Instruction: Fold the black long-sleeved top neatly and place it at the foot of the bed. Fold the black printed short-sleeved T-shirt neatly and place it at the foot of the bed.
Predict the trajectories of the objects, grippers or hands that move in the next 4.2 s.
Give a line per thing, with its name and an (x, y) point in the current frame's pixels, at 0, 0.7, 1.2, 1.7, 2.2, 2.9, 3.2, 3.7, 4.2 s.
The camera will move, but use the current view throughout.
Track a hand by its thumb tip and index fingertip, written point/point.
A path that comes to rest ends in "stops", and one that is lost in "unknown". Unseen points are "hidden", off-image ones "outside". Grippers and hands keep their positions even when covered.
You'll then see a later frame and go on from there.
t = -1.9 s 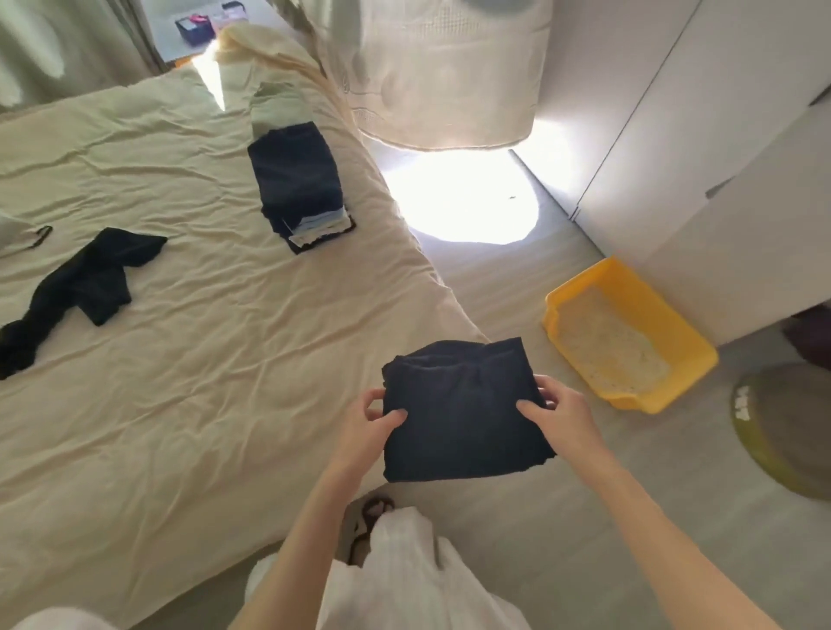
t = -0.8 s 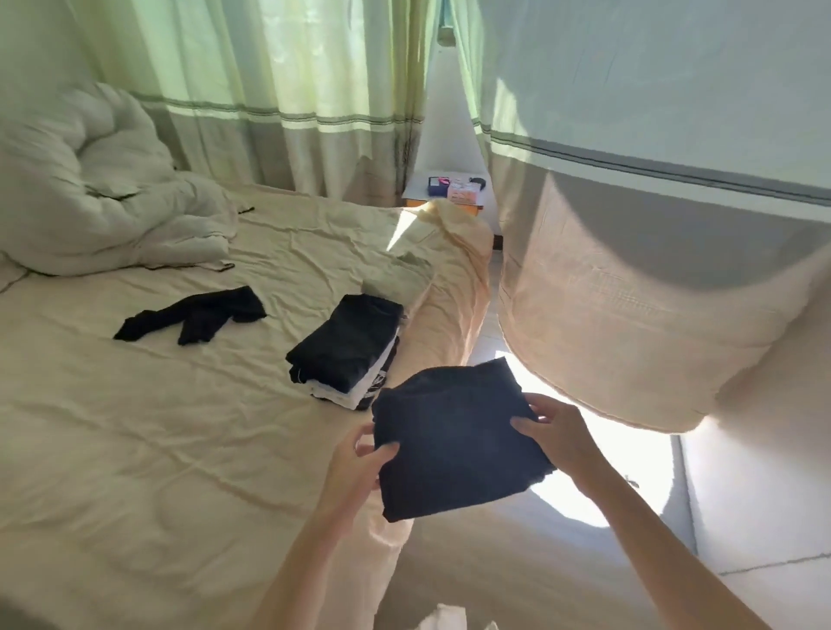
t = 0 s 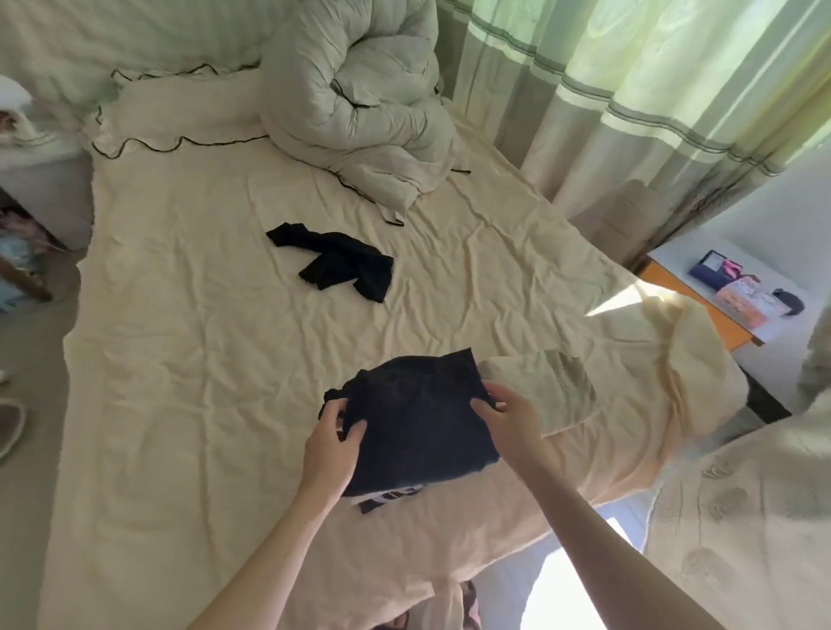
left hand: (361, 419)/(356, 404) (342, 416)/(324, 395) (221, 538)/(205, 497) outside outside outside outside (149, 273)/(172, 257) (207, 304)/(237, 283)
right hand: (474, 400)/(467, 383) (463, 393)/(464, 370) (314, 469)/(304, 409) outside outside outside outside (215, 274)/(243, 267) (323, 272)/(334, 281)

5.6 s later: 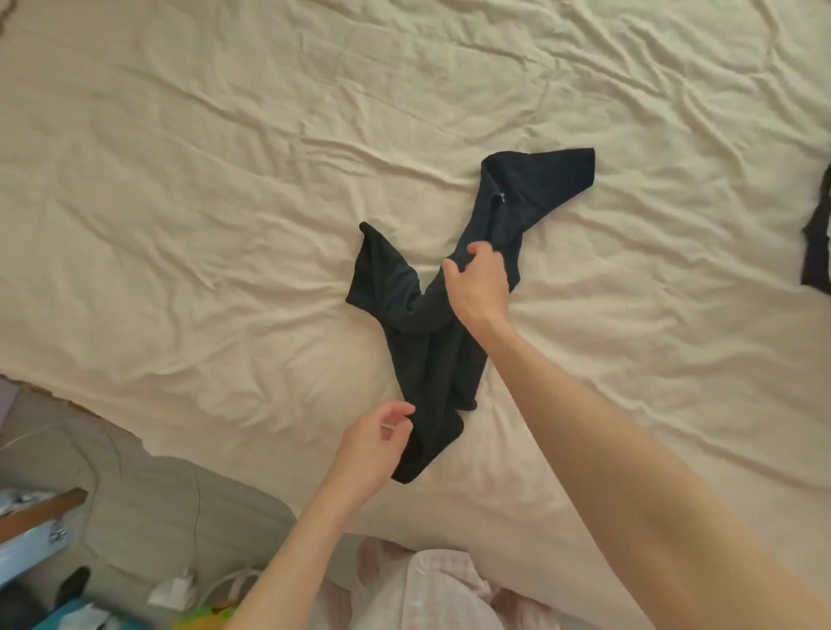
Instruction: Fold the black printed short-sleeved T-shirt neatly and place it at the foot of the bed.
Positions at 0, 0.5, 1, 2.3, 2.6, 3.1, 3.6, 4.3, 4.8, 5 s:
black printed short-sleeved T-shirt: (452, 309) (450, 306) (455, 326) hidden hidden hidden hidden (335, 361) (377, 322) (377, 322)
left hand: (404, 417)/(416, 407) (413, 398)/(432, 395) (434, 374)/(418, 333) unknown
right hand: (448, 255)/(474, 243) (435, 290)/(450, 302) (428, 329)/(448, 347) unknown

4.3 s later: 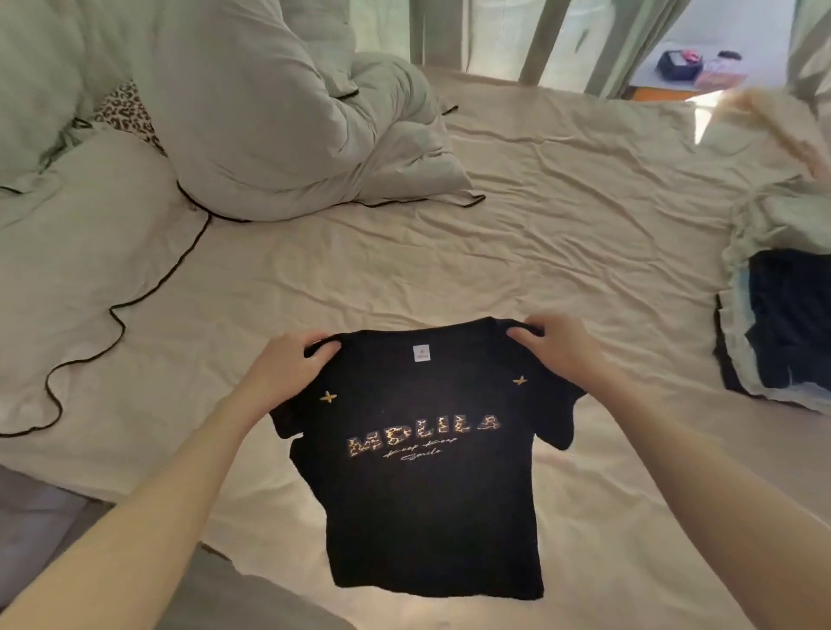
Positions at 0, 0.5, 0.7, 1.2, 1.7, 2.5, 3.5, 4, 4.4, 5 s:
black printed short-sleeved T-shirt: (428, 455) (429, 439) (429, 439) (424, 430) (425, 428) (421, 425) (422, 428) (426, 435) (420, 429) (426, 432)
left hand: (336, 339)/(341, 337) (328, 339)/(328, 327) (321, 356)/(322, 345) (358, 335)/(363, 336) (337, 367)/(343, 364) (320, 361)/(316, 362) (384, 375)/(391, 373) (359, 423)/(356, 413) (344, 434)/(348, 422) (391, 426)/(393, 401)
right hand: (509, 327)/(521, 342) (453, 336)/(459, 320) (394, 385)/(395, 362) (381, 416)/(383, 389) (376, 407)/(382, 386) (324, 435)/(330, 397) (377, 430)/(380, 421) (371, 348)/(383, 342) (377, 338)/(381, 338) (495, 408)/(499, 403)

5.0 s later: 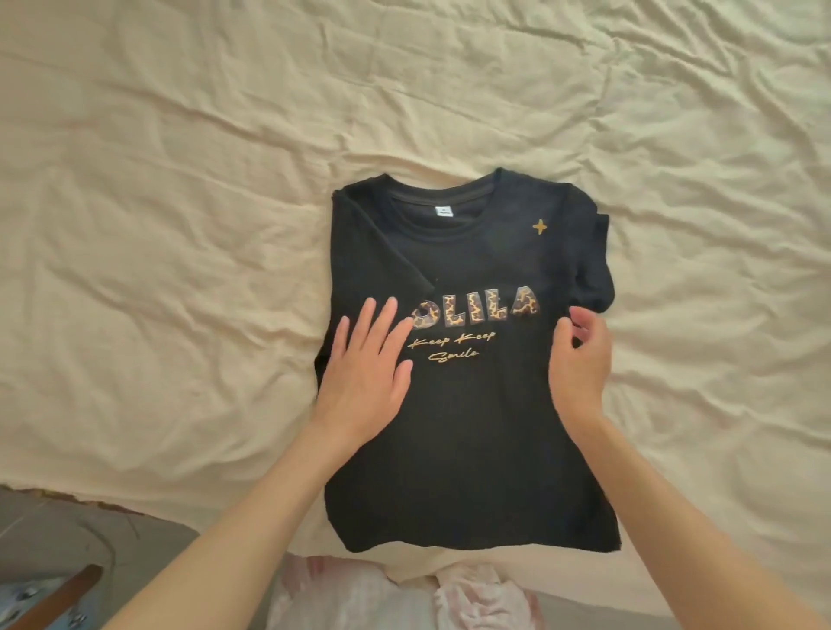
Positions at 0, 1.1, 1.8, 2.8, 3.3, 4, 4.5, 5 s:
black printed short-sleeved T-shirt: (461, 364) (509, 362) (535, 358) (471, 362) (465, 361) (454, 360) (465, 430) (484, 380)
left hand: (405, 357)/(403, 316) (650, 242)/(616, 261) (621, 204)/(625, 205) (554, 198)/(558, 187) (523, 249)/(516, 211) (363, 491)/(357, 475) outside/(332, 624) (304, 363)/(318, 372)
right hand: (566, 317)/(570, 307) (590, 309)/(598, 299) (617, 301)/(625, 294) (541, 346)/(543, 312) (555, 385)/(554, 348) (573, 492)/(573, 484) (624, 611)/(622, 605) (677, 362)/(670, 367)

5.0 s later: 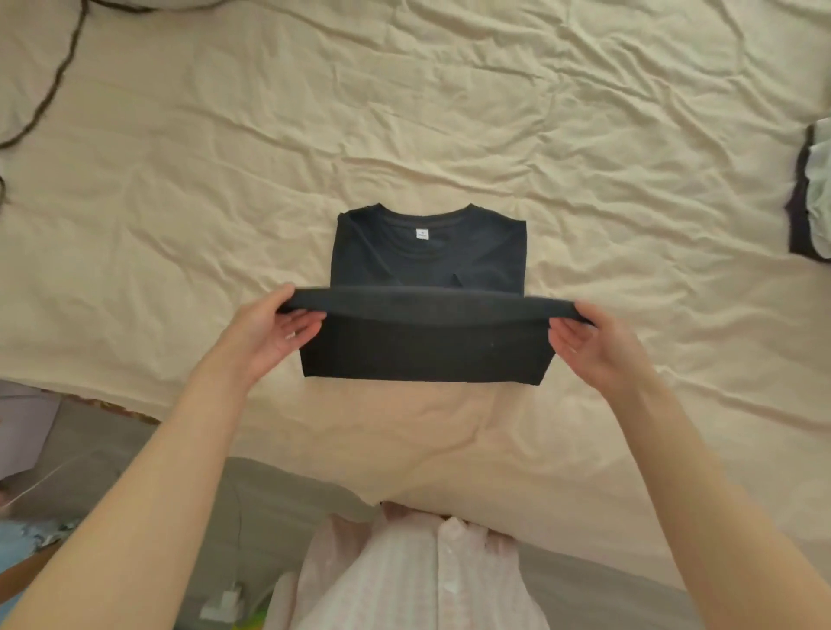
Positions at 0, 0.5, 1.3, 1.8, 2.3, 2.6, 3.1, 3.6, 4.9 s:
black printed short-sleeved T-shirt: (426, 312) (431, 278) (432, 302) (492, 298) (489, 307) (488, 306) (502, 356) (491, 341) (541, 588)
left hand: (294, 285)/(304, 293) (319, 324)/(315, 337) (337, 350)/(334, 353) (508, 355)/(503, 324) (443, 385)/(453, 378) (453, 357)/(452, 354) (460, 370)/(459, 383) (473, 350)/(470, 314) (478, 562)/(485, 548)
right hand: (572, 303)/(564, 306) (542, 323)/(543, 338) (525, 362)/(522, 361) (570, 350)/(558, 352) (546, 363)/(547, 365) (525, 347)/(519, 352) (554, 381)/(548, 392) (501, 361)/(505, 325) outside/(593, 609)

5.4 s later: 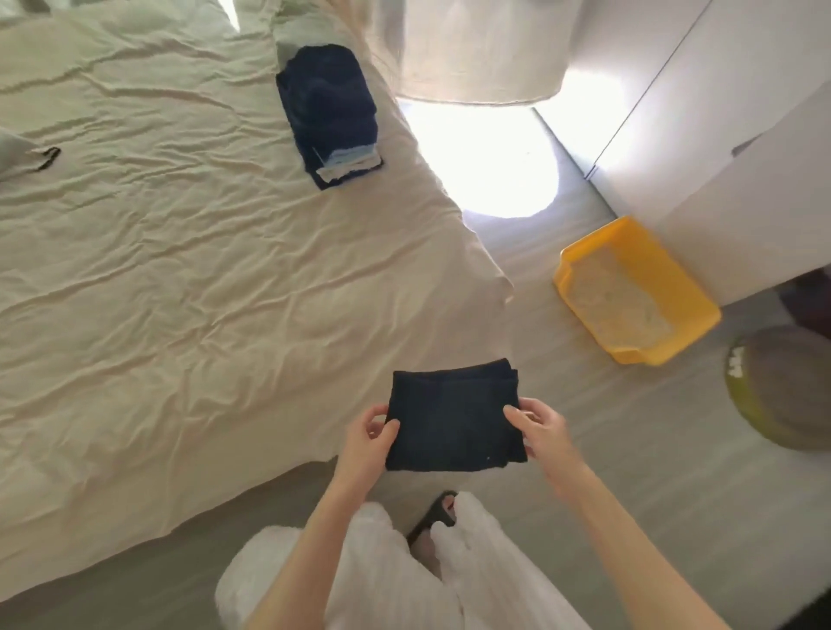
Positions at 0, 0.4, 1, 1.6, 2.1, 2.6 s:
black printed short-sleeved T-shirt: (454, 418) (568, 312) (617, 134) (481, 79) outside (295, 17)
left hand: (392, 416)/(395, 404) (513, 304)/(514, 299) (575, 139)/(580, 130) (466, 107)/(462, 107) (364, 28)/(356, 33) (303, 36)/(296, 48)
right hand: (506, 404)/(502, 402) (620, 304)/(614, 301) (653, 117)/(645, 124) (486, 46)/(482, 55) outside outside/(285, 5)

